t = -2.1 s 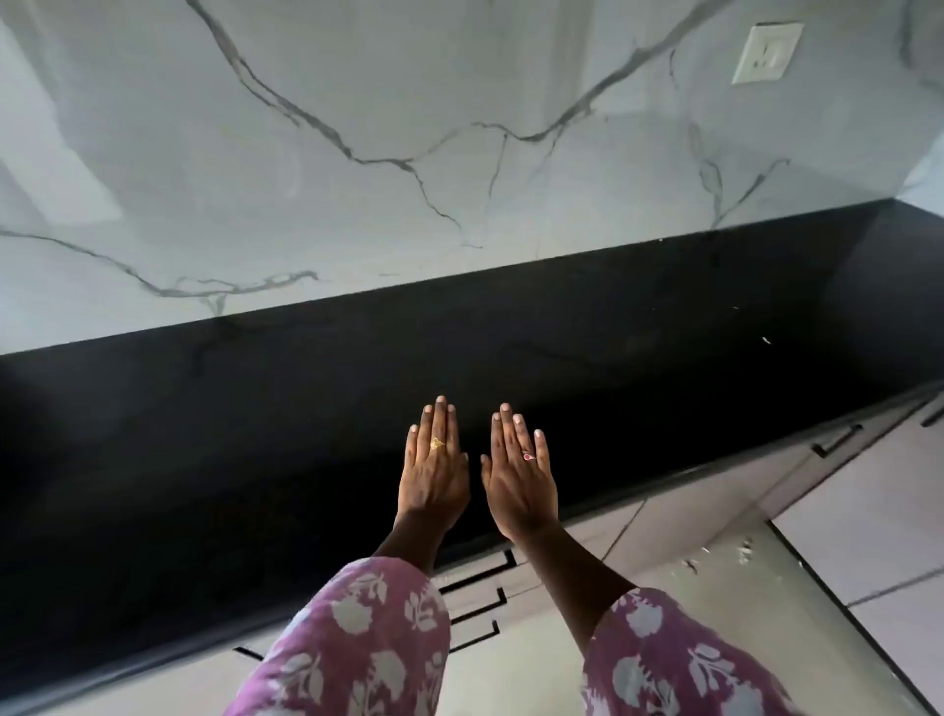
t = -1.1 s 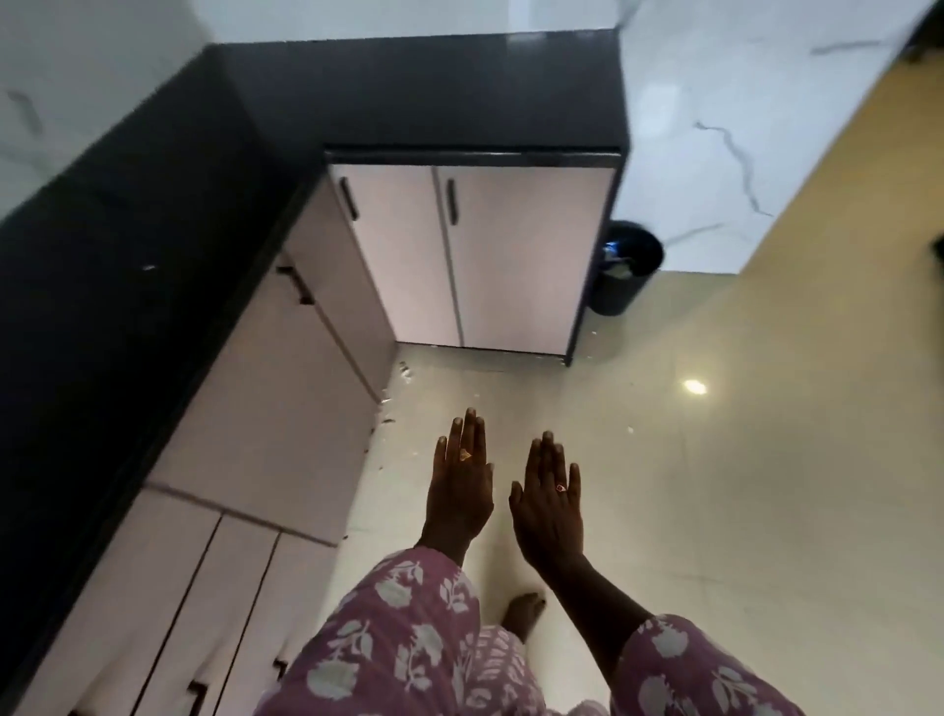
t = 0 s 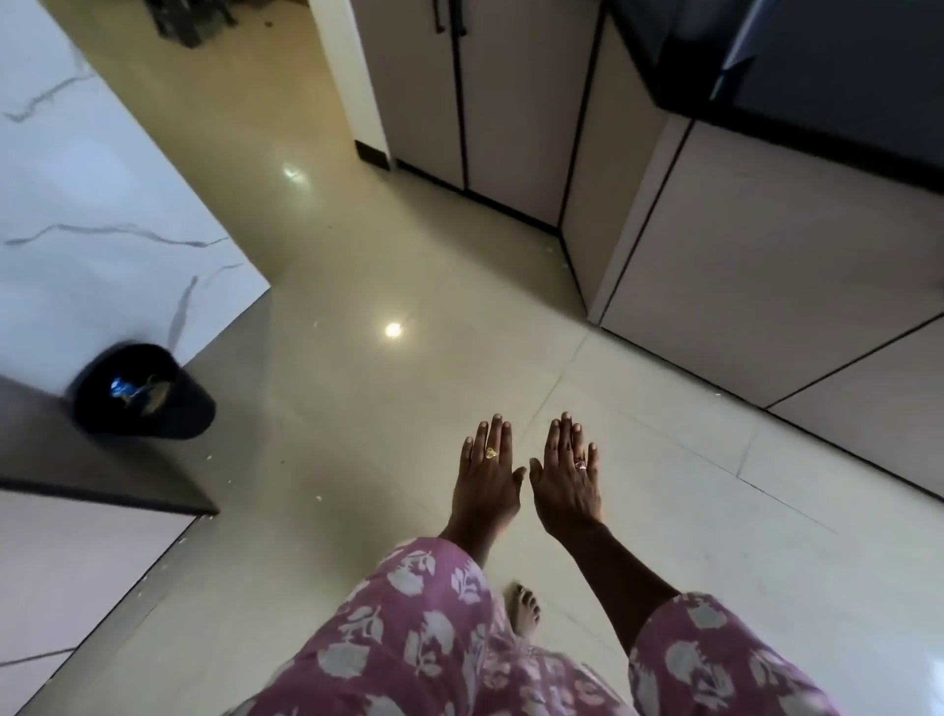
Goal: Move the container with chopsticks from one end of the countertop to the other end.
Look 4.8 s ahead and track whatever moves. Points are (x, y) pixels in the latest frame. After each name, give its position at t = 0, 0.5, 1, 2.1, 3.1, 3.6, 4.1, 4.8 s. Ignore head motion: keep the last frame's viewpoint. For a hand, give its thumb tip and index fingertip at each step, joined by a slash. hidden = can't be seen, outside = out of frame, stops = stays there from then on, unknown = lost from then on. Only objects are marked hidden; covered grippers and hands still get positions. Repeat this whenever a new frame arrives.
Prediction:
dark ribbed chopstick container: (705, 37) (705, 37) (705, 37) (709, 43) (590, 338) (523, 582) outside hidden
left hand: (519, 463)/(502, 419) (623, 312)/(605, 282) (676, 124)/(651, 105) (696, 2)/(679, 18) (589, 352)/(570, 359) (559, 648)/(565, 658) outside unknown
right hand: (537, 456)/(561, 418) (640, 314)/(669, 289) (717, 132)/(757, 108) (742, 16)/(761, 42) (646, 320)/(649, 326) (573, 537)/(559, 534) outside unknown

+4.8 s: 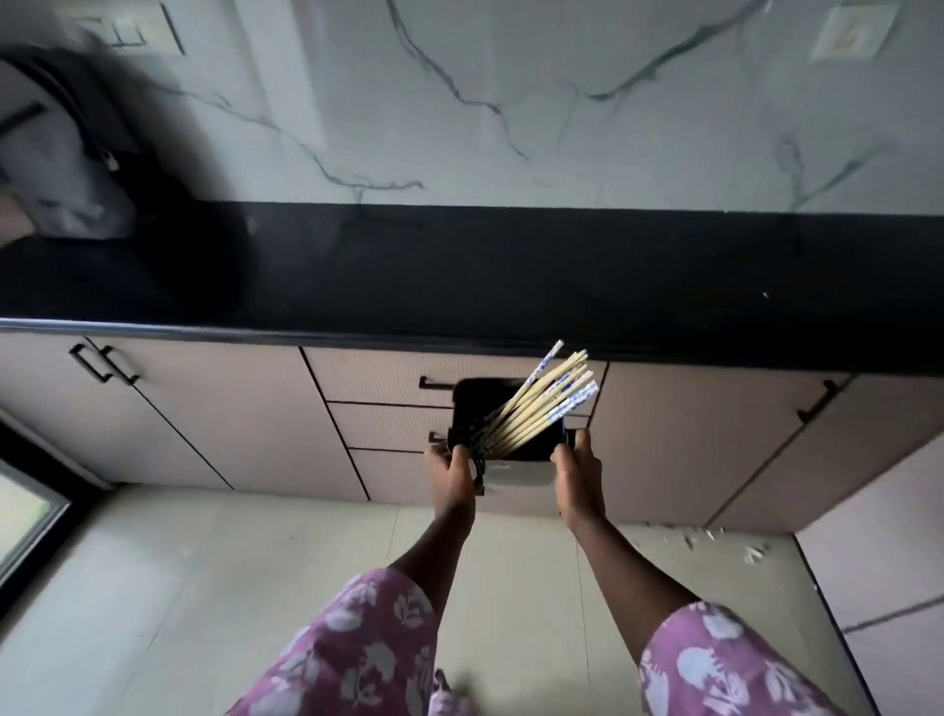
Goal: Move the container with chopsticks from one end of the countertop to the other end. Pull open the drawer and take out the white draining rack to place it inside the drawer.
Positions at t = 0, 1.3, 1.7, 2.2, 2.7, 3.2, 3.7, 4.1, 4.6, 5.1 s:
dark ribbed chopstick container: (513, 433) (457, 259) stops
beige drawer with black handle: (443, 378) (443, 378) (443, 378) (443, 378) (457, 394) (458, 410) (453, 438) (442, 459) (443, 494) (453, 497)
left hand: (461, 451)/(459, 448) (420, 243)/(425, 251) (409, 249)/(410, 257) (445, 364)/(445, 374) (452, 388)/(453, 388) (445, 411)/(446, 415) (417, 496)/(432, 490) (377, 505)/(378, 485) (367, 576)/(366, 551) (371, 530)/(370, 512)
right hand: (561, 448)/(567, 454) (487, 239)/(487, 248) (479, 251)/(480, 257) (451, 387)/(458, 385) (458, 390)/(460, 388) (461, 412)/(459, 415) (448, 493)/(447, 491) (420, 582)/(415, 550) (469, 599)/(469, 590) (462, 605)/(467, 573)

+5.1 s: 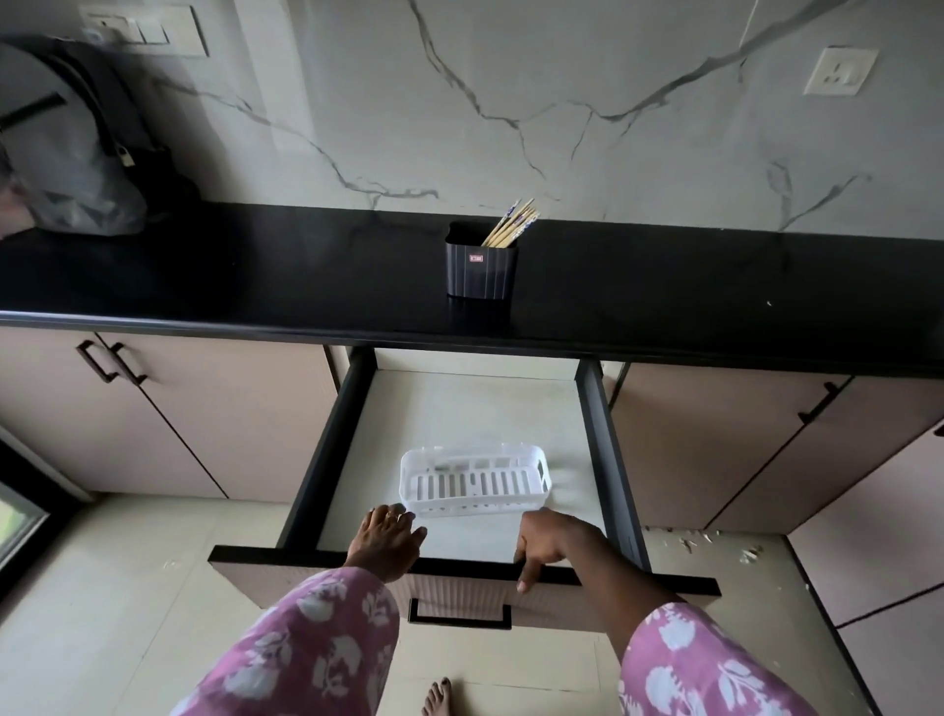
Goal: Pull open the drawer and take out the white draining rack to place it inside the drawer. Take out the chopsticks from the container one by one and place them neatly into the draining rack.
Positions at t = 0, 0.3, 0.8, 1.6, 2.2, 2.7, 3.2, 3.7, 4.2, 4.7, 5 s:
dark ribbed chopstick container: (481, 263) (481, 263) (481, 263) (481, 263) (481, 263) (488, 263) (504, 267) stops
white slotted draining rack: (475, 480) (474, 468) (474, 461) (472, 452) stops
wooden chopstick with blue-patterned end: hidden hidden hidden hidden hidden hidden (541, 239) (540, 249) (567, 225) (534, 195) (515, 199)
left hand: (417, 524)/(411, 508) (414, 469)/(391, 460) (395, 466)/(399, 456) (395, 399)/(380, 380) (437, 343)/(420, 316) (435, 343)/(423, 311) (434, 345)/(422, 311) (434, 345)/(422, 311) (445, 312)/(424, 308) (484, 169)/(492, 188) (487, 159)/(490, 151)
right hand: (521, 593)/(519, 564) (525, 459)/(547, 467) (551, 478)/(547, 481) (544, 400)/(552, 408) (498, 268)/(515, 243) (517, 255)/(519, 253) (547, 236)/(549, 247) (558, 220)/(570, 225) (611, 180)/(621, 191) (590, 209)/(583, 221) (554, 239)/(548, 250)

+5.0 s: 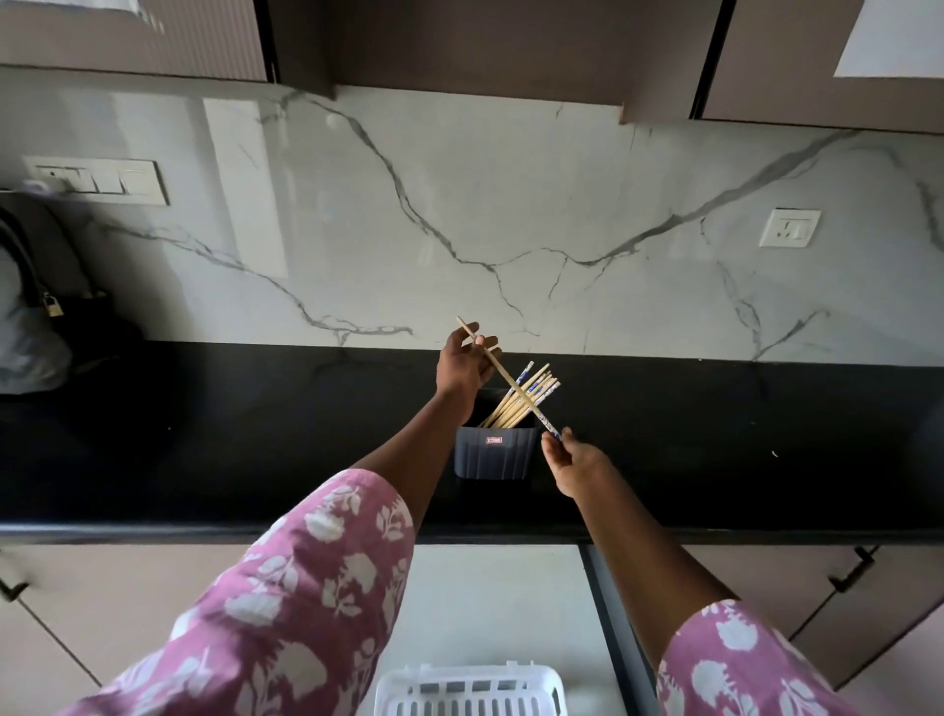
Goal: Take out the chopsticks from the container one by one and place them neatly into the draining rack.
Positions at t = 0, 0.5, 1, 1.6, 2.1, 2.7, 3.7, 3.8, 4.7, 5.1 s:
wooden chopstick with blue-patterned end: (510, 379) (492, 438) (467, 559) (473, 700) (468, 708) (462, 700) stops
wooden chopstick with blue-patterned end: hidden hidden hidden hidden hidden hidden (530, 406) (531, 406) (561, 352) (518, 373)
left hand: (479, 343)/(480, 331) (461, 390)/(475, 388) (390, 472)/(391, 486) (408, 505)/(390, 484) (407, 503)/(392, 489) (405, 503)/(391, 490) (405, 501)/(391, 492) (405, 500)/(392, 493) (402, 480)/(390, 482) (461, 381)/(466, 393)
right hand: (559, 425)/(549, 433) (493, 439)/(494, 432) (463, 567)/(463, 563) (498, 707)/(484, 714) (474, 708)/(456, 710) outside/(477, 708) (547, 386)/(557, 398) (545, 383)/(556, 394) (595, 324)/(587, 326) (588, 375)/(589, 381)

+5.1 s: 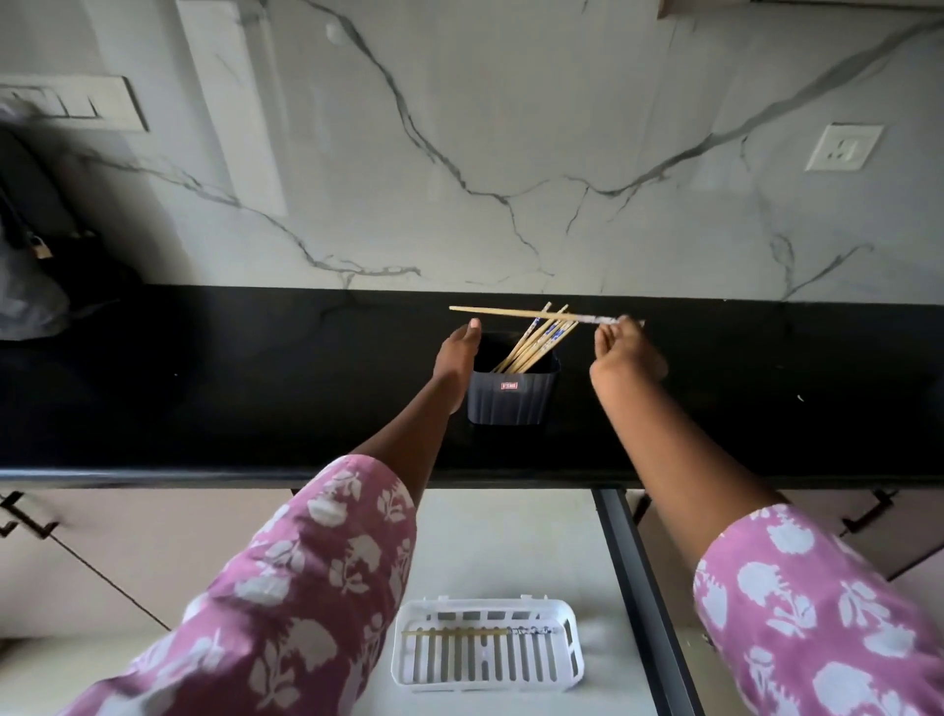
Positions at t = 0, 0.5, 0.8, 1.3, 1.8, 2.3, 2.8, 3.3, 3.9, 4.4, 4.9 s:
wooden chopstick with blue-patterned end: (538, 314) (505, 345) (505, 379) (487, 447) (484, 635) (481, 647) (479, 632) stops
wooden chopstick with blue-patterned end: hidden hidden hidden hidden hidden hidden hidden hidden (543, 349) (544, 349) (551, 323)
left hand: (476, 324)/(481, 336) (477, 290)/(489, 289) (478, 322)/(492, 324) (435, 369)/(446, 380) (452, 452)/(397, 431) (457, 461)/(401, 428) (456, 461)/(400, 427) (456, 460)/(401, 427) (457, 458)/(401, 428) (455, 459)/(400, 428) (451, 449)/(400, 432)
right hand: (616, 316)/(617, 323) (563, 391)/(559, 405) (510, 385)/(510, 375) (488, 454)/(489, 447) (485, 626)/(484, 632) (479, 638)/(483, 665) (501, 709)/(496, 673) (507, 603)/(492, 600) (545, 352)/(545, 346) (559, 331)/(578, 332) (569, 290)/(569, 303)

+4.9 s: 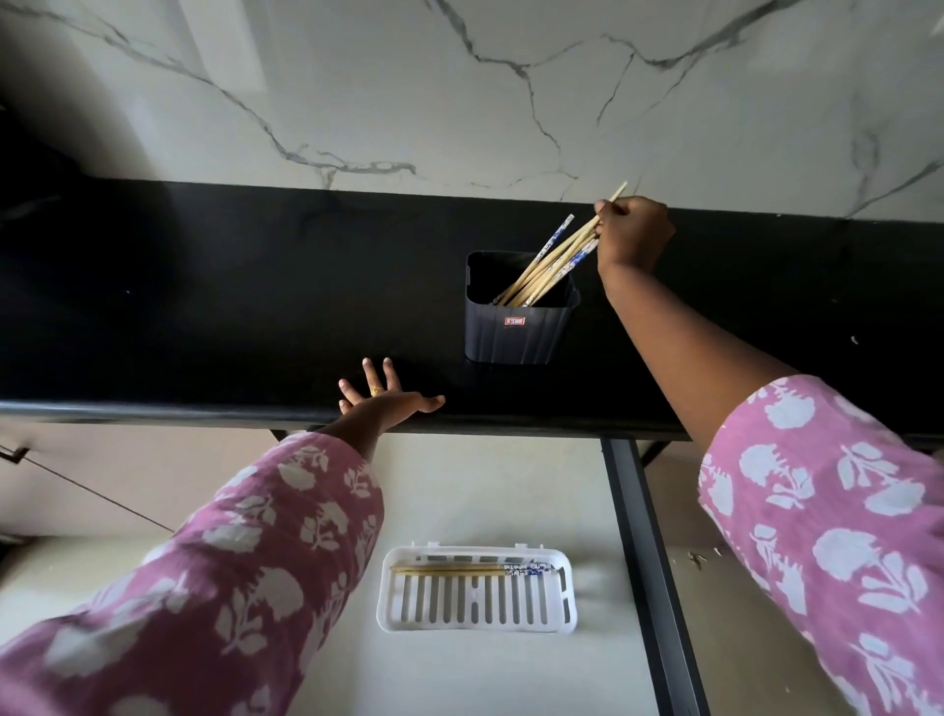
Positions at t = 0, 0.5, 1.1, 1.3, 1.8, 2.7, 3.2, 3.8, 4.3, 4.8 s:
wooden chopstick with blue-patterned end: (572, 245) (569, 212) (543, 251) (534, 288) (496, 411) (472, 583) stops
left hand: (444, 392)/(387, 369) (512, 245)/(493, 211) (545, 249)/(535, 232) (536, 280)/(532, 265) (430, 346)/(416, 345) (441, 408)/(394, 356) stops
right hand: (601, 201)/(598, 218) (589, 129)/(598, 152) (551, 247)/(565, 227) (535, 313)/(531, 305) (498, 427)/(498, 428) (487, 585)/(482, 590) (505, 636)/(492, 614) (538, 353)/(534, 353) (585, 240)/(596, 251) (586, 241)/(597, 247)

